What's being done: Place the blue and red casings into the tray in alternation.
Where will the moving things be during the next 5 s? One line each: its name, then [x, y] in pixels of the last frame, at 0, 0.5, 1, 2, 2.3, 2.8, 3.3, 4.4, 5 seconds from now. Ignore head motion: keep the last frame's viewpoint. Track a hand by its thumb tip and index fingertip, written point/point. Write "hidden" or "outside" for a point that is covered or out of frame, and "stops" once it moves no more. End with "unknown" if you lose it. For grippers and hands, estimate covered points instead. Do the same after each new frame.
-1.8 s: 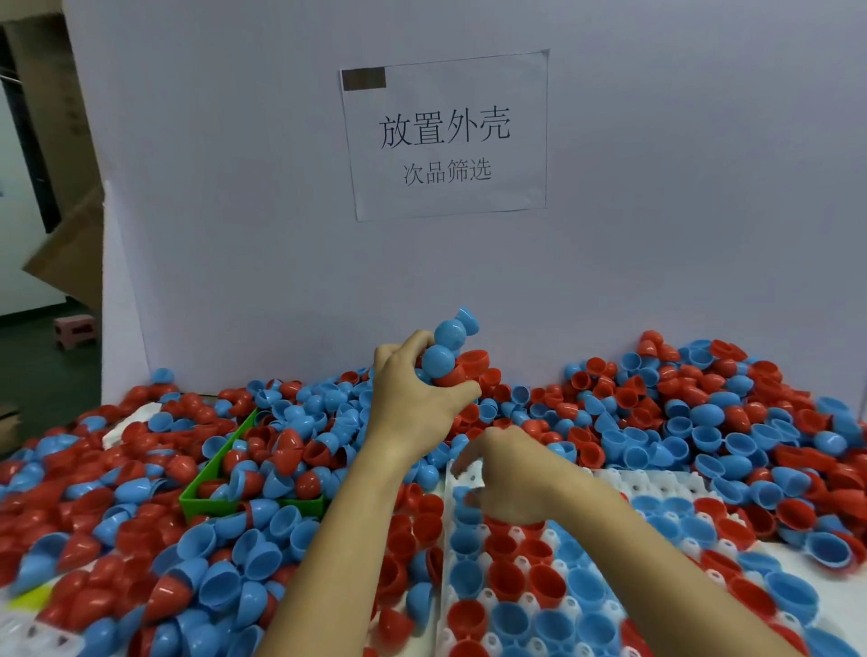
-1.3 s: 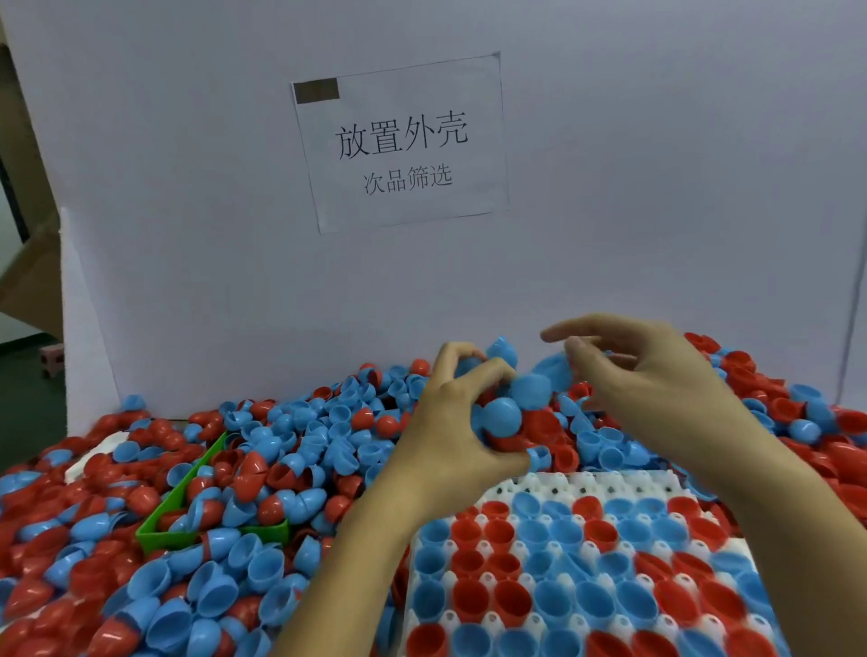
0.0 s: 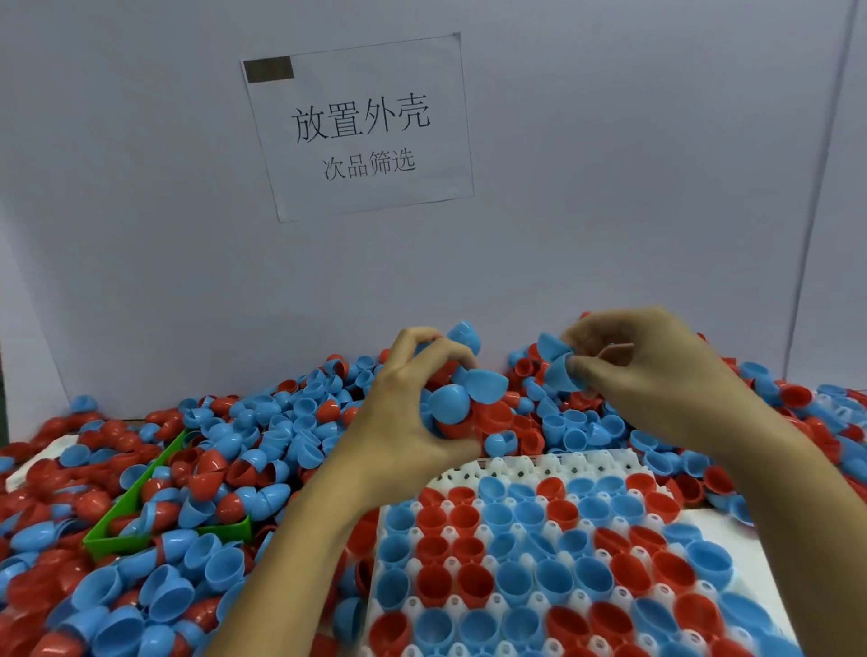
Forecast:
bunch of red and blue casings: [455, 393] [453, 391] [439, 386] [369, 435] [319, 511] [330, 513] [325, 513] [361, 521] [434, 401]
white tray of casings: [539, 576] [539, 576] [539, 576] [563, 607] [559, 608] [549, 609] [563, 622] [526, 625] [526, 625]
blue casing: [559, 362] [632, 441] [626, 456] [648, 476] stops
left hand: [501, 437]/[488, 374] [470, 432]/[475, 367] [456, 430]/[457, 364] [397, 472]/[384, 424] [356, 532]/[327, 500] [367, 538]/[340, 506] [366, 535]/[336, 502] [393, 551]/[368, 517] [455, 457]/[450, 403]
right hand: [555, 358]/[555, 357] [621, 440]/[621, 438] [625, 454]/[615, 454] [729, 524]/[697, 535] [724, 530]/[694, 543] [708, 554]/[692, 551] [735, 573]/[722, 566] [671, 434]/[642, 429] [551, 380]/[539, 386]

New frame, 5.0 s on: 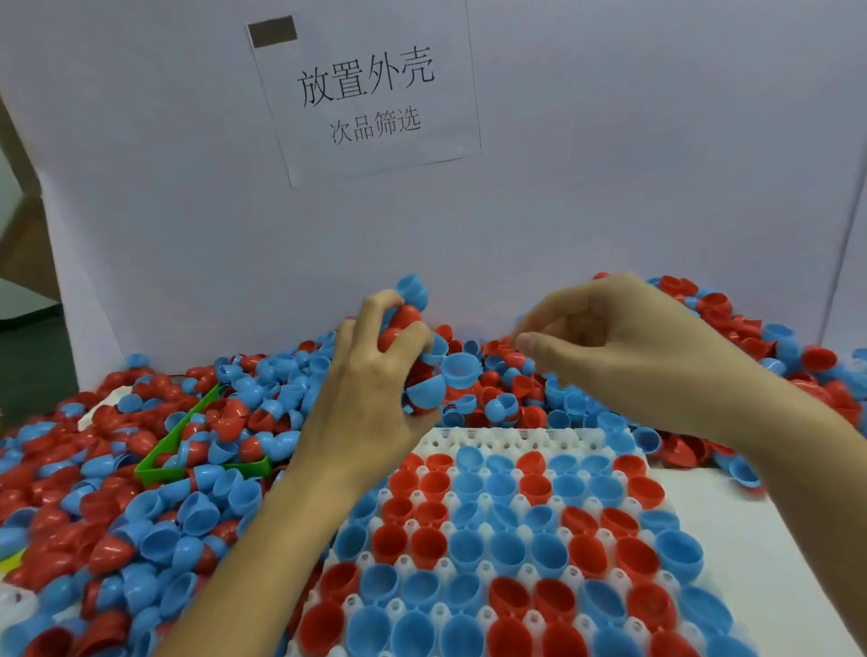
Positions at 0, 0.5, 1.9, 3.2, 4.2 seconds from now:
bunch of red and blue casings: [417, 355] [465, 376] [451, 369] [444, 363] [459, 369]
blue casing: [458, 370] [503, 401] [562, 337] [587, 431] [580, 431]
left hand: [438, 407]/[430, 356] [477, 425]/[483, 380] [468, 408]/[467, 341] [466, 398]/[460, 334] [486, 412]/[480, 339]
right hand: [514, 333]/[505, 339] [491, 407]/[469, 394] [562, 341]/[555, 325] [592, 433]/[570, 422] [506, 353]/[495, 346]

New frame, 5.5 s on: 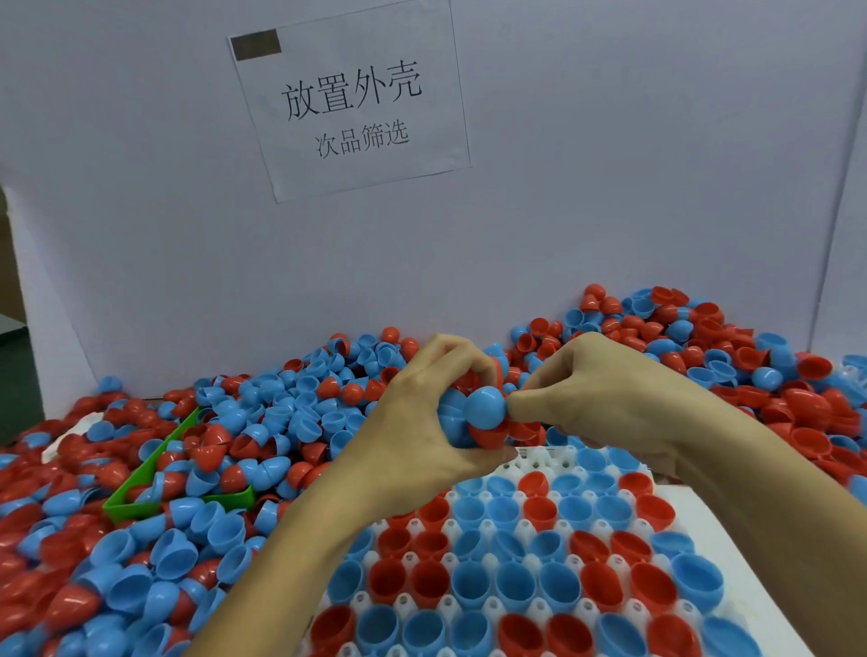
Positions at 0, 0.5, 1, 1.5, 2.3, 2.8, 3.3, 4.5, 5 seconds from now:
bunch of red and blue casings: [474, 406] [461, 397] [455, 397] [461, 399] [446, 389] [426, 372] [420, 369] [435, 397] [425, 391]
blue casing: hidden hidden hidden hidden [518, 356] [541, 329] [551, 348] [444, 384] [450, 379]
red casing: hidden hidden [474, 441] [480, 450] [481, 440] [462, 422] [458, 417] hidden hidden
left hand: [521, 449]/[501, 391] [500, 410]/[486, 381] [486, 391]/[475, 368] [482, 403]/[479, 354] [461, 397]/[463, 344] [428, 374]/[439, 326] [435, 361]/[437, 331] [463, 368]/[449, 361] unknown
right hand: [489, 390]/[503, 412] [497, 334]/[500, 381] [500, 359]/[489, 348] [517, 314]/[508, 324] [515, 356]/[496, 325] [542, 323]/[526, 290] [557, 300]/[538, 294] [473, 387]/[441, 347] unknown

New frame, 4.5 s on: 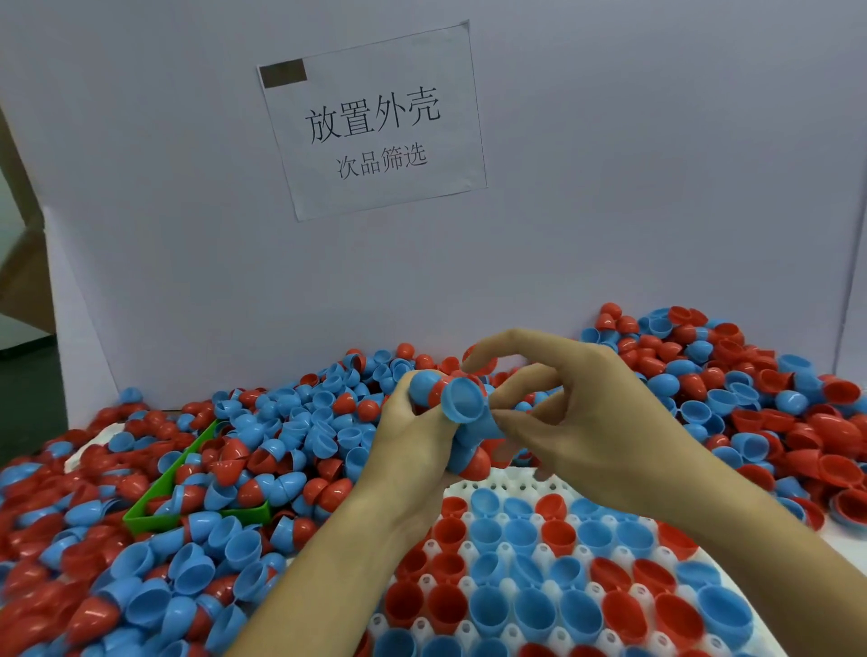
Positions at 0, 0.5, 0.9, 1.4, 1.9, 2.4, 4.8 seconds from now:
bunch of red and blue casings: [454, 417] [444, 410] [436, 405] [427, 398] [430, 393] [442, 387] hidden
blue casing: [467, 406] [473, 402] [479, 397] [572, 431] [570, 470] [566, 460] [566, 460]

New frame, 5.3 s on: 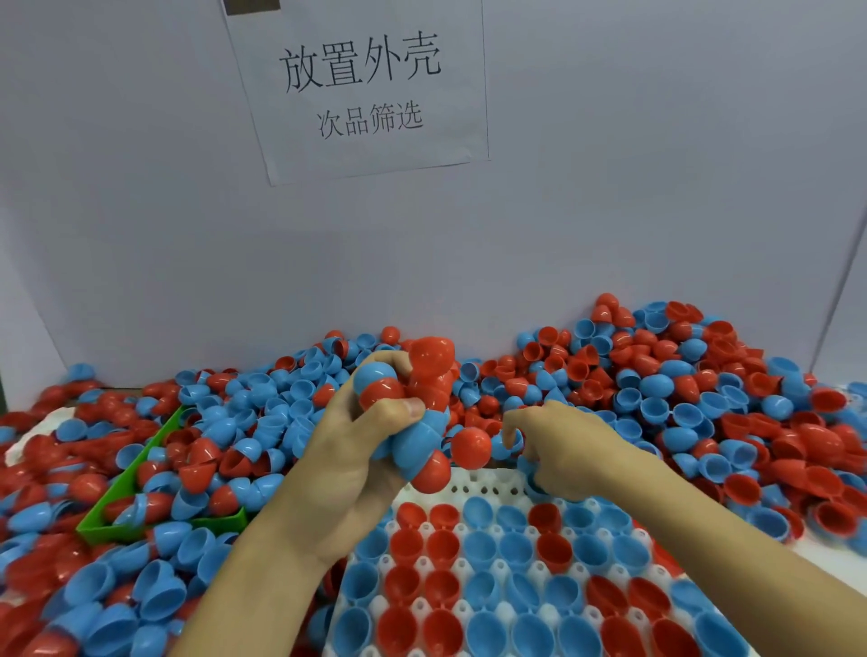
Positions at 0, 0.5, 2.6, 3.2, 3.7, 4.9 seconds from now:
bunch of red and blue casings: hidden [411, 410] [433, 405] [392, 369] [393, 379] [408, 400]
red casing: hidden [450, 461] [500, 469] [548, 401] [503, 456] [487, 494]
right hand: [553, 462]/[500, 437] [549, 470]/[513, 451] [498, 471]/[487, 448] [542, 401]/[535, 408] [523, 443]/[530, 454] [448, 385]/[426, 370]

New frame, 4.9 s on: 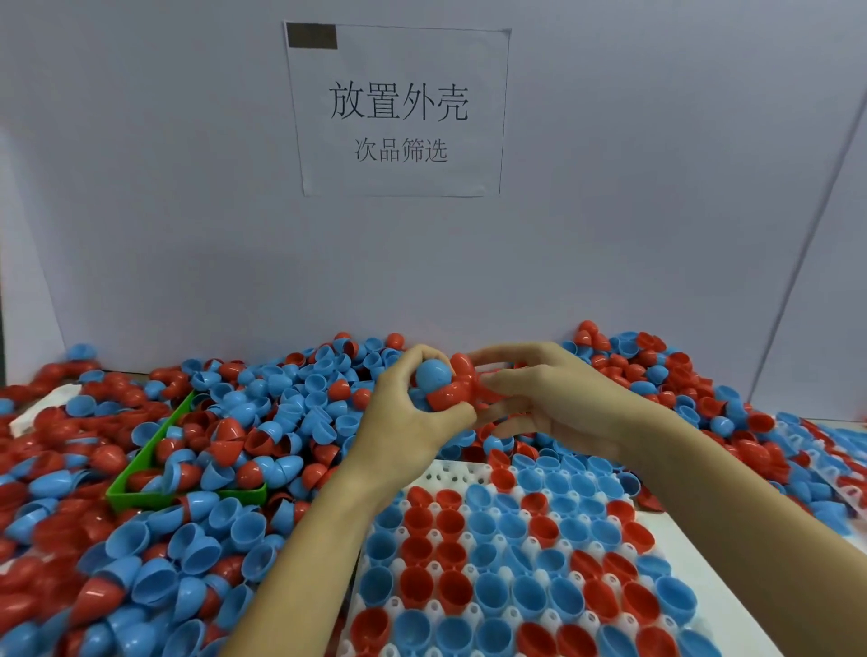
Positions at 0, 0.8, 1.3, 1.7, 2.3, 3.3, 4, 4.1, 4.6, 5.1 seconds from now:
bunch of red and blue casings: [443, 387] [451, 391] [420, 391] [421, 390] [418, 393] [382, 375] [413, 382] [414, 381] [412, 384] [396, 382]
red casing: hidden [484, 354] [487, 365] [450, 388] [459, 368] [470, 465] stops
red casing: hidden hidden hidden hidden hidden [425, 370] [453, 388] [457, 381] [460, 380] [455, 405]
left hand: [475, 408]/[462, 385] [482, 424]/[463, 339] [445, 403]/[436, 395] [467, 389]/[447, 394] [452, 402]/[435, 399] [406, 389]/[396, 381] [448, 402]/[446, 354] [447, 401]/[445, 352] [447, 402]/[458, 367] [421, 399]/[420, 373]
right hand: [475, 379]/[454, 366] [480, 341]/[476, 339] [482, 365]/[473, 335] [457, 370]/[444, 352] [471, 366]/[457, 368] [482, 460]/[487, 461] [453, 380]/[440, 379] [462, 373]/[451, 375] [466, 376]/[449, 370] [450, 397]/[449, 386]

